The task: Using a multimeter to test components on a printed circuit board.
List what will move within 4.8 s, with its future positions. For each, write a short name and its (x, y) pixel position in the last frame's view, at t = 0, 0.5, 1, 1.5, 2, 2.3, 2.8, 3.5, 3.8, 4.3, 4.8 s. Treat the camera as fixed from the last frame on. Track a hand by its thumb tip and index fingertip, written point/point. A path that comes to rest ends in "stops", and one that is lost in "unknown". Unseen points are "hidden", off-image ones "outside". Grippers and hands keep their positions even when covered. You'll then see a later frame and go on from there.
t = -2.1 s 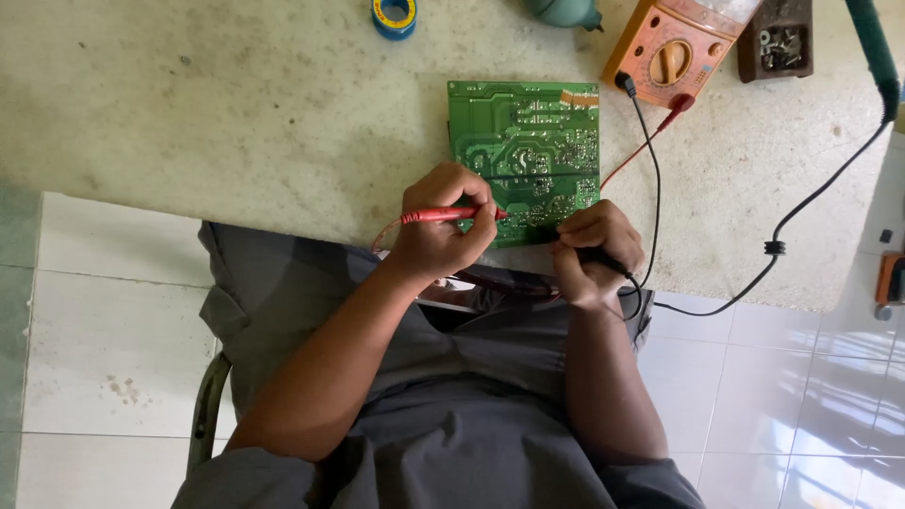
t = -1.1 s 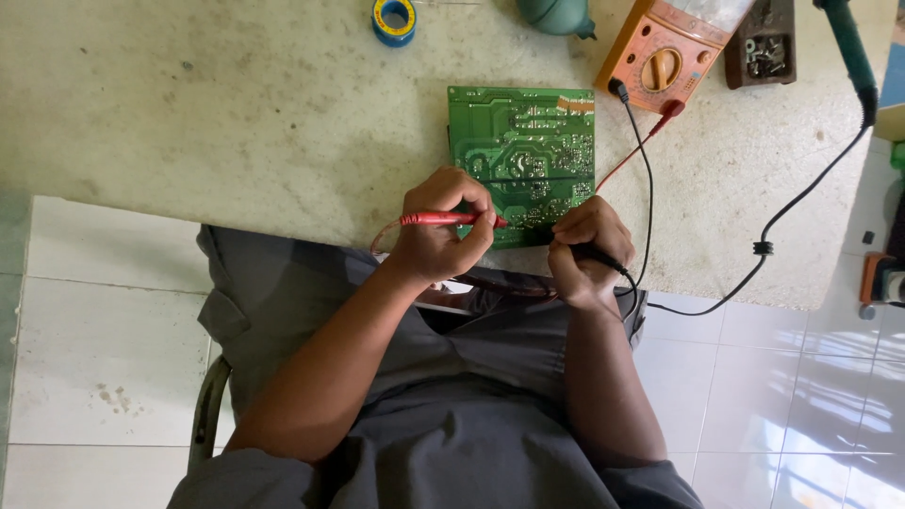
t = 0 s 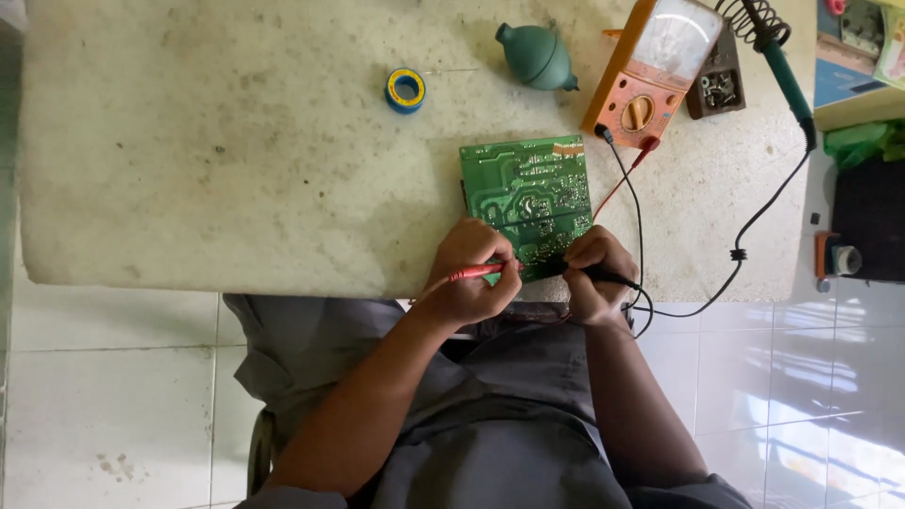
black multimeter probe: (588, 271) (589, 271) (583, 273) (588, 282) (598, 293) (612, 302) (610, 302) (604, 297) stops
right hand: (567, 268)/(575, 271) (565, 268)/(575, 271) (564, 270)/(570, 271) (565, 277)/(574, 278) (574, 286)/(580, 288) (590, 291)/(596, 296) (591, 289)/(594, 298) (585, 285)/(589, 295) stops

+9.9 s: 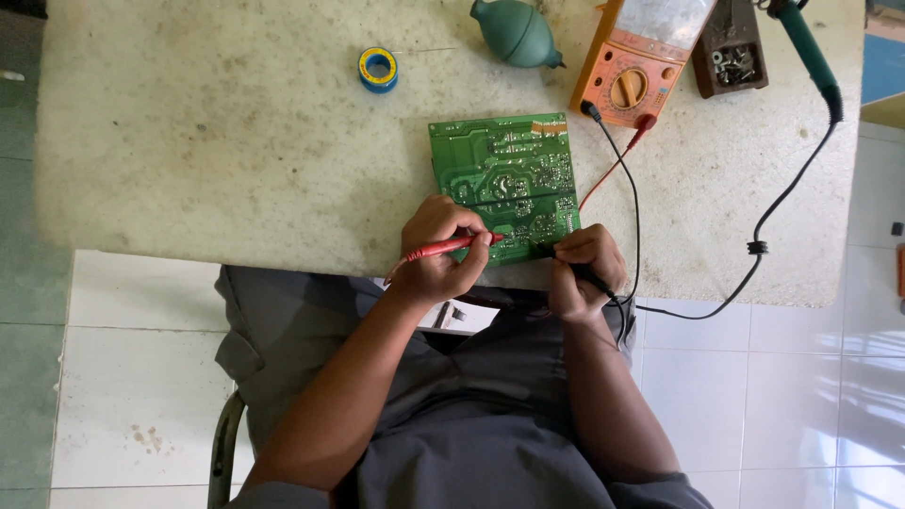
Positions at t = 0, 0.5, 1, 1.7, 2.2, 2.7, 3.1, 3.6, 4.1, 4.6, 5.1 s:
red multimeter probe: (452, 245) (452, 245) (451, 242) (453, 246) (401, 253) (366, 220) (413, 226) (427, 228) (436, 231) stops
black multimeter probe: (575, 267) (574, 267) (589, 271) (716, 214) outside outside outside (856, 250) (709, 253) (690, 267) (661, 267)
left hand: (487, 232)/(483, 237) (487, 233)/(482, 235) (485, 230)/(481, 234) (490, 236)/(486, 238) (424, 228)/(418, 229) (387, 210)/(382, 209) (446, 207)/(437, 206) (467, 216)/(457, 212) (474, 220)/(467, 219) stops
right hand: (557, 259)/(560, 263) (557, 259)/(561, 263) (567, 261)/(576, 269) (679, 206)/(684, 204) (587, 310)/(633, 330) (657, 455)/(696, 468) (650, 276)/(661, 251) (702, 211)/(689, 206) (593, 232)/(605, 231) (581, 234)/(598, 238) (578, 232)/(593, 236)

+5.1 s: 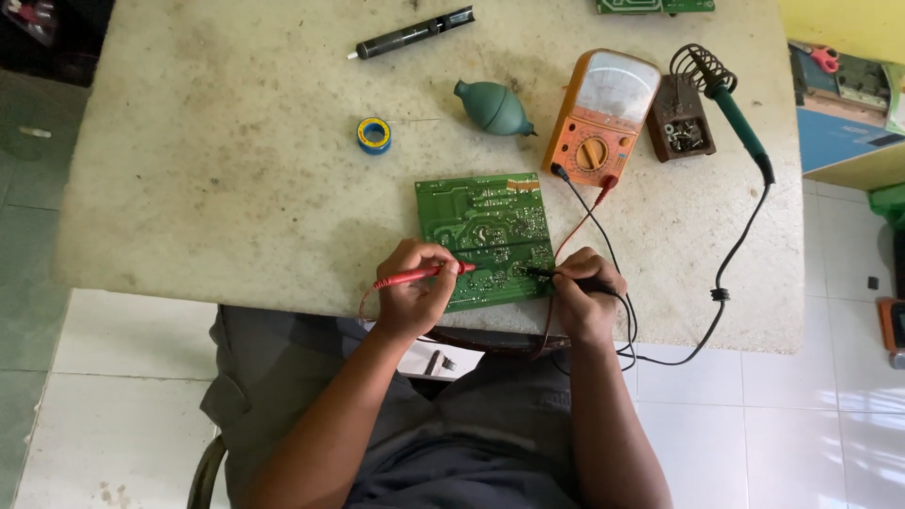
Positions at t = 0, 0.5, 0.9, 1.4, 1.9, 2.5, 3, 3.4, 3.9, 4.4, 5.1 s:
black multimeter probe: (570, 280) (555, 280) (545, 279) (535, 277) (534, 277) (531, 278) (530, 278) (529, 277) (527, 274) (521, 270) (519, 270)
left hand: (456, 262)/(450, 261) (455, 262)/(449, 261) (447, 258)/(443, 259) (433, 256)/(429, 259) stops

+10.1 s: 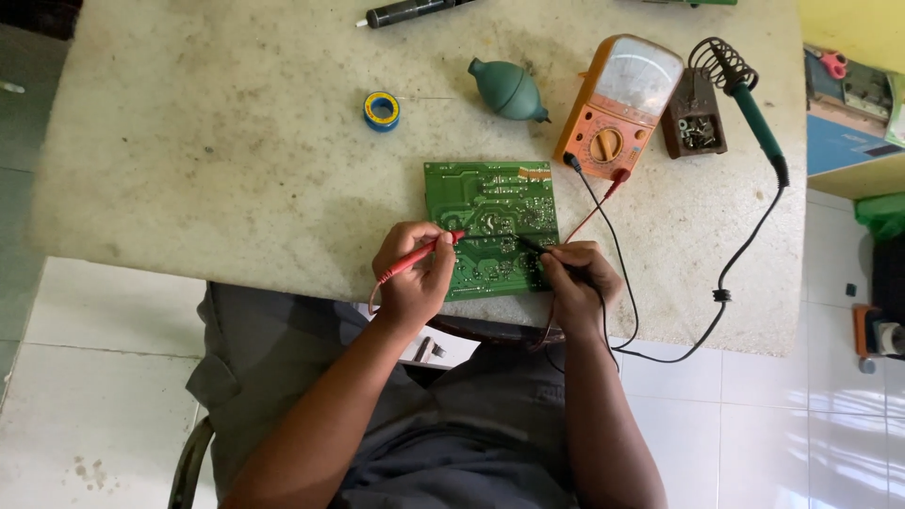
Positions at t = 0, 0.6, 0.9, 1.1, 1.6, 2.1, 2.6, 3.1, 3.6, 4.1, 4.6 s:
black multimeter probe: (560, 262) (558, 263) (558, 264) (558, 263) (558, 262) (585, 261) (594, 231) (575, 235) stops
right hand: (541, 256)/(556, 259) (542, 256)/(555, 259) (542, 256)/(555, 260) (542, 256)/(555, 259) (542, 257)/(555, 258) (573, 255)/(585, 260) (569, 230)/(586, 235) (557, 229)/(568, 234) stops

